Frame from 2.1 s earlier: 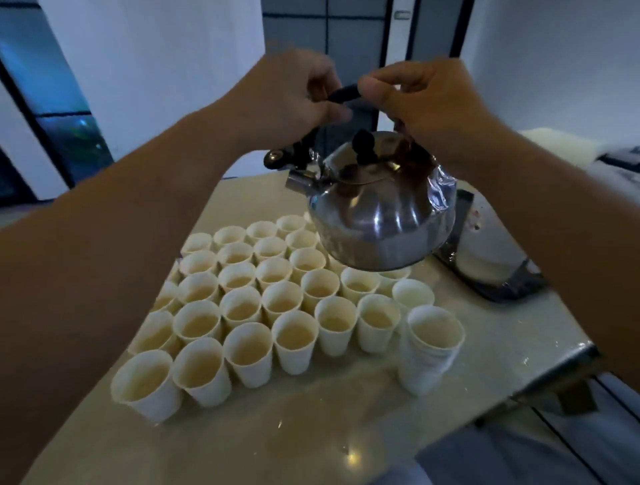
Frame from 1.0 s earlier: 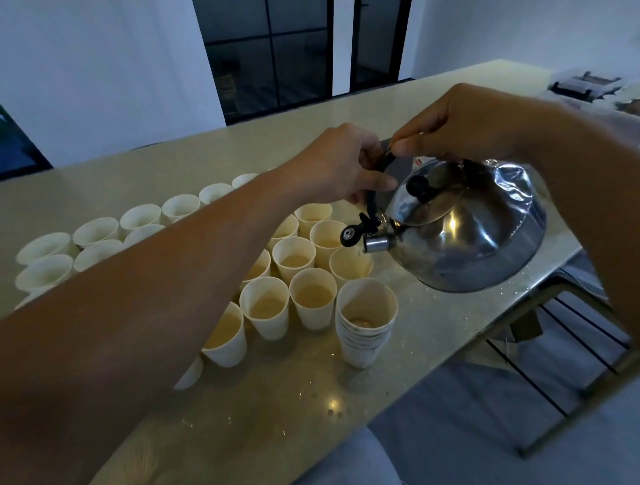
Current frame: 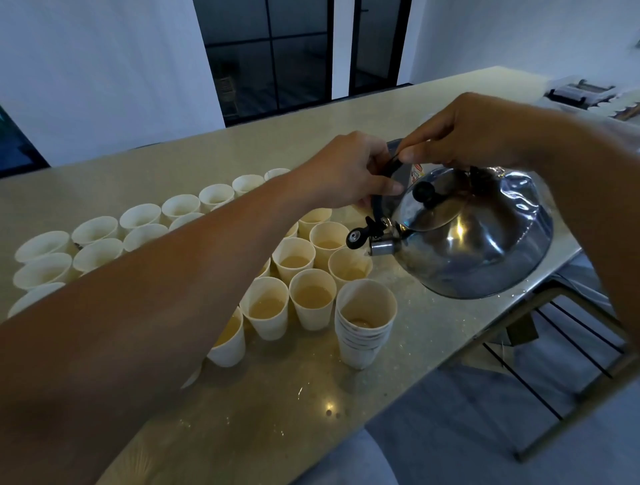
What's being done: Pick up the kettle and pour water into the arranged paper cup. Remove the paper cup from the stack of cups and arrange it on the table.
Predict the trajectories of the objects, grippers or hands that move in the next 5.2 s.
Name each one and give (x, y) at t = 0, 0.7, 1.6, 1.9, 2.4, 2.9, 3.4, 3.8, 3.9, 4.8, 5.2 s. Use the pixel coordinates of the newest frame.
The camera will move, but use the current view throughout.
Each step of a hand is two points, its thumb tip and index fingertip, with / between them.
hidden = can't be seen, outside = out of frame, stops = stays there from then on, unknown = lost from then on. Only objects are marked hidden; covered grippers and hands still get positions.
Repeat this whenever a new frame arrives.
stainless steel kettle: (470, 228) (384, 163) outside outside outside outside stops
short stack of white paper cups: (364, 324) (364, 324) (364, 324) (364, 324) (364, 324) (364, 324) (362, 320) (359, 295) (336, 277) outside outside
steel kettle lid with black knob: (430, 200) (363, 101) outside outside outside hidden hidden hidden hidden outside outside
left hand: (400, 187)/(389, 175) (350, 16)/(339, 21) outside outside outside (118, 316)/(141, 293) (358, 347)/(339, 296) (380, 341)/(347, 277) (359, 318)/(313, 247) outside outside
right hand: (398, 153)/(392, 153) outside/(358, 23) outside outside outside (155, 272)/(164, 250) (342, 355)/(339, 278) (336, 330)/(329, 259) (303, 303)/(305, 230) outside outside

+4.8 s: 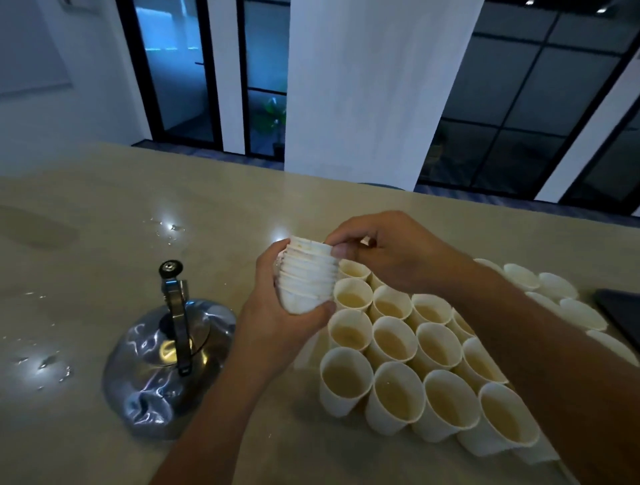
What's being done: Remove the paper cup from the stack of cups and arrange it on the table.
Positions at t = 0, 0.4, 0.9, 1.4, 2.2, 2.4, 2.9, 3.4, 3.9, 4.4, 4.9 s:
short stack of white paper cups: (305, 278) (275, 297) (284, 307) (290, 303) (295, 311) (291, 311) (290, 318) (288, 313) (289, 314) (282, 332) (291, 340)
white paper cup: (311, 247) (303, 194) (313, 250) (312, 254) (314, 248) (314, 246) stops
white paper cup: hidden hidden hidden hidden (304, 244) (309, 238) (312, 273) (314, 266) stops
white paper cup: hidden hidden hidden hidden hidden hidden hidden hidden (290, 293) (306, 286) (307, 299)
left hand: (341, 306)/(292, 239) (307, 317)/(258, 275) (313, 327)/(267, 283) (320, 321)/(273, 283) (324, 321)/(279, 286) (318, 324)/(275, 284) (314, 329)/(276, 296) (315, 321)/(280, 296) (316, 322)/(282, 294) (309, 350)/(266, 309) (317, 359)/(273, 300)
right hand: (334, 247)/(318, 250) (321, 185)/(318, 184) (316, 244)/(316, 240) (296, 243)/(299, 230) (326, 219)/(316, 220) (324, 229)/(317, 225) (320, 271)/(316, 274) (293, 276)/(291, 290) (302, 291)/(291, 297) (316, 281)/(309, 275) (320, 307)/(314, 304)

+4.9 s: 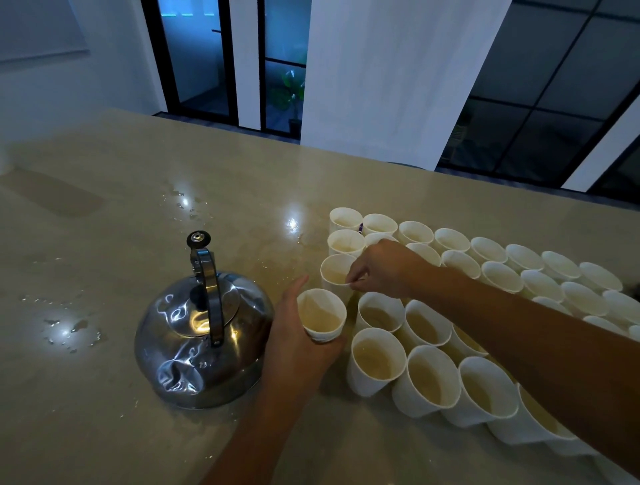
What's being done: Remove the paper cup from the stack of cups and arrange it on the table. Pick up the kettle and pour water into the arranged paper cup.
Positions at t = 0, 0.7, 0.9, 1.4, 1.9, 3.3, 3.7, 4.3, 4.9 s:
stainless steel kettle: (204, 337) (204, 337) (204, 337) (216, 322) (266, 152) (437, 201) (447, 201) (453, 201) (448, 202)
short stack of white paper cups: (321, 316) (313, 332) stops
steel kettle lid with black knob: (202, 308) (202, 308) (202, 308) (207, 294) (256, 82) (408, 171) stops
left hand: (350, 337)/(306, 274) (344, 357)/(296, 282) (290, 383)/(272, 334) (162, 328)/(154, 305) (197, 50)/outside (379, 167)/(368, 159) (385, 167)/(373, 161) stops
right hand: (351, 285)/(344, 282) (286, 241)/(285, 249) (204, 257)/(245, 280) (178, 250)/(194, 260) outside/(271, 19) (373, 129)/(376, 136) (375, 133)/(381, 140) stops

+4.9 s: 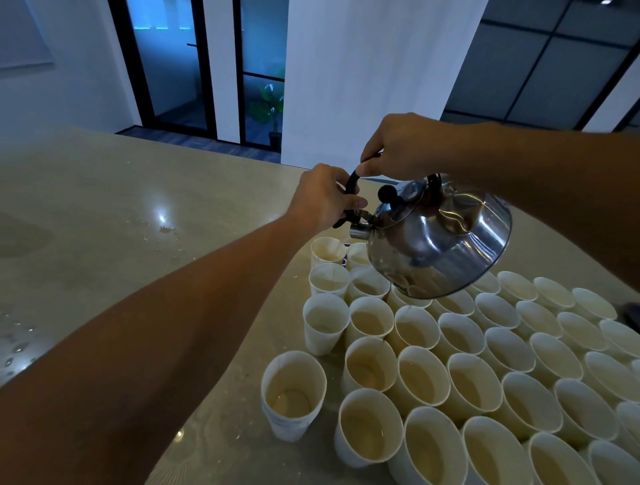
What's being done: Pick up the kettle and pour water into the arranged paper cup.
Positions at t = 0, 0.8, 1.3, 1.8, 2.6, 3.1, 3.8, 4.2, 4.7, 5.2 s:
stainless steel kettle: (437, 236) (433, 254) (446, 262) (451, 259) (453, 262) (447, 264) (443, 289) (452, 298) (445, 299) (434, 297)
steel kettle lid with black knob: (396, 203) (396, 218) (397, 226) (398, 225) (398, 228) (392, 230) (402, 247) (392, 259) (380, 264) (370, 266)
left hand: (366, 201)/(356, 194) (362, 213)/(345, 206) (364, 232)/(349, 222) (365, 231)/(350, 224) (363, 236)/(351, 227) (356, 236)/(344, 229) (362, 236)/(345, 228) (345, 265)/(331, 256) (335, 280)/(329, 269) (329, 284)/(326, 274)
right hand: (354, 168)/(365, 175) (359, 173)/(353, 175) (354, 191)/(352, 193) (349, 193)/(349, 195) (347, 199)/(348, 201) (338, 201)/(340, 201) (356, 194)/(353, 201) (334, 215)/(333, 216) (315, 236)/(321, 233) (302, 245)/(319, 242)

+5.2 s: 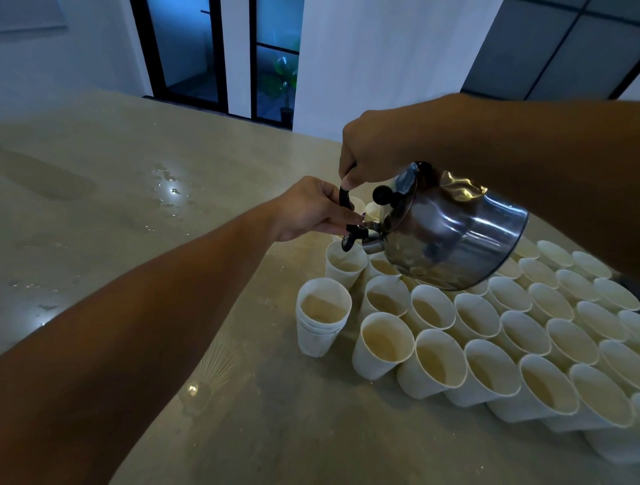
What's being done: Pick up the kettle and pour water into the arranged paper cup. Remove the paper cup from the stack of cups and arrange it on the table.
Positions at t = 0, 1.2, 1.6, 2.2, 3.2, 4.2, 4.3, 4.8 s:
stainless steel kettle: (451, 228) (448, 228) (454, 220) (242, 206) (254, 262) stops
short stack of white paper cups: (322, 317) (322, 317) (322, 317) (322, 317) (320, 327) (334, 311) (327, 317) (272, 330)
white paper cup: hidden hidden hidden hidden hidden (344, 285) (342, 284) (333, 304)
steel kettle lid with black knob: (396, 202) (396, 197) (414, 176) (252, 171) (252, 235) stops
left hand: (357, 222)/(353, 216) (357, 208)/(351, 202) (378, 156)/(369, 162) (242, 120)/(243, 110) (315, 349)/(300, 280) (360, 335)/(335, 276) (352, 340)/(320, 280) (296, 358)/(260, 298)
right hand: (337, 184)/(349, 185) (343, 169)/(357, 171) (371, 126)/(388, 138) (265, 127)/(276, 135) (294, 289)/(312, 291) (364, 293)/(345, 281) (371, 277)/(352, 263) (340, 314)/(333, 304)

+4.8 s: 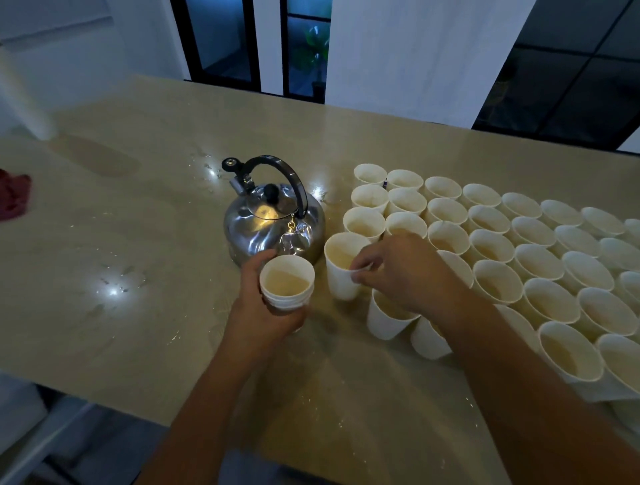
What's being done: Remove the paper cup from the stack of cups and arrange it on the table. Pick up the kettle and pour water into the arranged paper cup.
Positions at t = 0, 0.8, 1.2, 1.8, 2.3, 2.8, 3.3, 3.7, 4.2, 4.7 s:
short stack of white paper cups: (287, 286) (299, 289) stops
clear plastic pitcher: hidden hidden hidden outside outside outside (516, 151) (368, 145) (385, 144) (399, 148)
left hand: (310, 312)/(276, 256) (329, 323)/(290, 244) outside outside outside outside (463, 1)/(483, 5) (237, 123)/(243, 132) (277, 193)/(273, 193) (270, 191)/(269, 185)
right hand: (351, 272)/(345, 264) (352, 270)/(351, 253) (624, 248)/(616, 207) outside outside outside outside/(617, 3) outside/(415, 14) (419, 5)/(417, 24) (427, 24)/(422, 46)

